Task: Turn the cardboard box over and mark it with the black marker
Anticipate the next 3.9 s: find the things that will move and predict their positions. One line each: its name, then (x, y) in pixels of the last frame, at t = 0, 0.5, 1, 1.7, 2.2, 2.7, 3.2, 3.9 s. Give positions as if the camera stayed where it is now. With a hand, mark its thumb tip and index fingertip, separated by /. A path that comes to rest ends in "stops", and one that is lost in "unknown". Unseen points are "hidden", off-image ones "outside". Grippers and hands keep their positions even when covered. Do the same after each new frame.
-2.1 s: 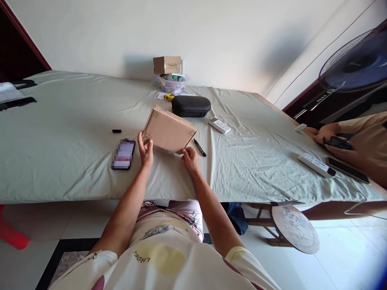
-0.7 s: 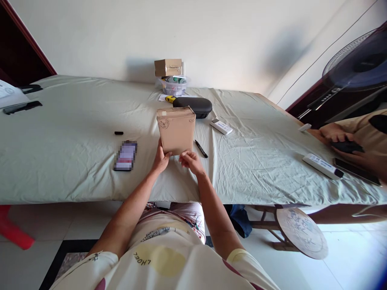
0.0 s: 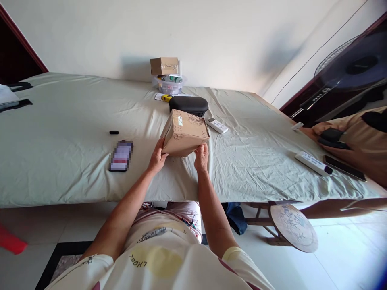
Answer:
brown cardboard box: (184, 134) (174, 129) (166, 127) (177, 141) (169, 135) (175, 138) stops
left hand: (167, 153)/(164, 139) (160, 146)/(156, 138) (147, 141)/(145, 133) (163, 141)/(167, 139) (150, 138)/(155, 136) (163, 140)/(163, 139) (177, 145)/(166, 145) (163, 147)/(159, 138)
right hand: (201, 144)/(195, 144) (180, 152)/(182, 145) (188, 146)/(191, 140) (200, 143)/(196, 145) (191, 145)/(189, 145) (193, 146)/(199, 140) (186, 145)/(200, 138) (197, 147)/(198, 138)

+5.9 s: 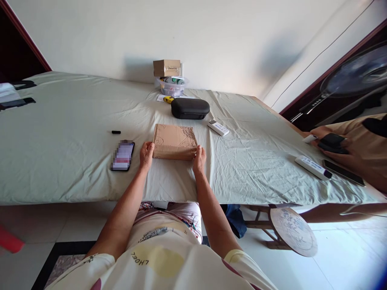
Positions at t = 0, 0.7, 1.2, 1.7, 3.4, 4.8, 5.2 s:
right hand: (200, 146)/(195, 152) (199, 146)/(192, 150) (192, 147)/(191, 147) (188, 149)/(188, 151) (191, 147)/(191, 152) stops

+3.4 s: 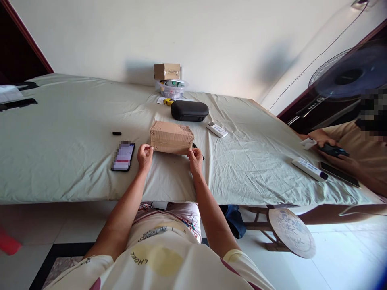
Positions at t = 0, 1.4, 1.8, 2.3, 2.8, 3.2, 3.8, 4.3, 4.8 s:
right hand: (190, 148)/(190, 153) (190, 147)/(190, 155) (191, 147)/(192, 147) (191, 146)/(189, 142) (184, 146)/(186, 141) (182, 148)/(183, 140) (183, 147)/(183, 140) (183, 148)/(183, 140) (179, 144)/(186, 140)

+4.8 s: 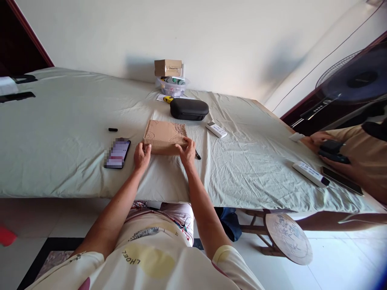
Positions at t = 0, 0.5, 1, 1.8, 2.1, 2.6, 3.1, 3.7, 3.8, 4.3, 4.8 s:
black marker: (197, 154) (197, 154) (197, 151) (197, 147) (198, 149) (187, 155) (195, 154) (200, 153) (200, 149) (198, 151) (193, 154)
smartphone with lit screen: (118, 153) (118, 153) (118, 153) (118, 153) (118, 153) (118, 153) (118, 153) (118, 153) (118, 153) (120, 150) (125, 145)
left hand: (149, 145)/(146, 147) (147, 140)/(147, 146) (148, 142)/(149, 145) (147, 145)/(146, 144) (148, 145)/(145, 144) (149, 145)/(146, 145) (149, 145)/(147, 146) (137, 147)/(135, 143) (128, 147)/(122, 141) (127, 156)/(111, 152) (133, 150)/(119, 149)
right hand: (175, 143)/(183, 139) (178, 144)/(183, 138) (185, 146)/(186, 138) (201, 146)/(196, 143) (193, 150)/(195, 145) (183, 154)/(181, 155) (194, 152)/(192, 151) (194, 156)/(198, 150) (193, 157)/(196, 152) (197, 154)/(197, 148) (186, 156)/(185, 149)

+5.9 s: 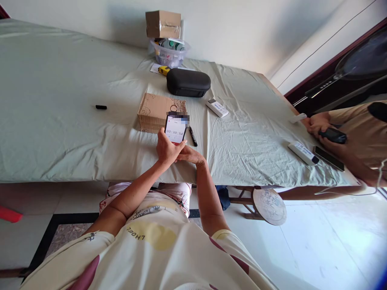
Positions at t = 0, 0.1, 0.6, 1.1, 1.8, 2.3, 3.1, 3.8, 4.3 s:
brown cardboard box: (160, 113) (160, 113) (160, 113) (160, 113) (158, 109) (162, 112) (164, 111) (149, 105) (148, 108)
smartphone with lit screen: (175, 130) (176, 130) (139, 118) (111, 130) (111, 134) stops
left hand: (183, 140)/(165, 127) (183, 141)/(164, 127) (149, 129)/(126, 117) (121, 135)/(105, 129) (150, 115)/(143, 109) (154, 122)/(147, 118) (165, 129)/(143, 114) (153, 120)/(133, 109) (157, 122)/(142, 112)
right hand: (172, 158)/(172, 159) (172, 157)/(174, 159) (173, 153)/(167, 146) (177, 142)/(175, 138) (184, 121)/(185, 118) (184, 130)/(184, 123) (173, 130)/(190, 121) (173, 132)/(177, 127) (166, 130)/(183, 114)

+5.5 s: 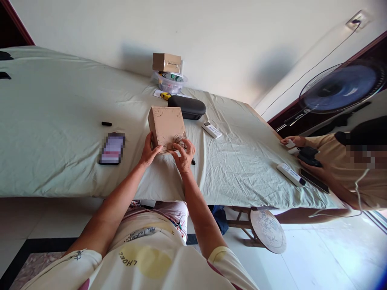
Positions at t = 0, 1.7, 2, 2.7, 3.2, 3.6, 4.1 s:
left hand: (162, 144)/(153, 131) (149, 137)/(161, 136) (153, 139)/(159, 139) (160, 142)/(152, 132) (166, 147)/(144, 131) (165, 147)/(143, 131) (160, 150)/(147, 129)

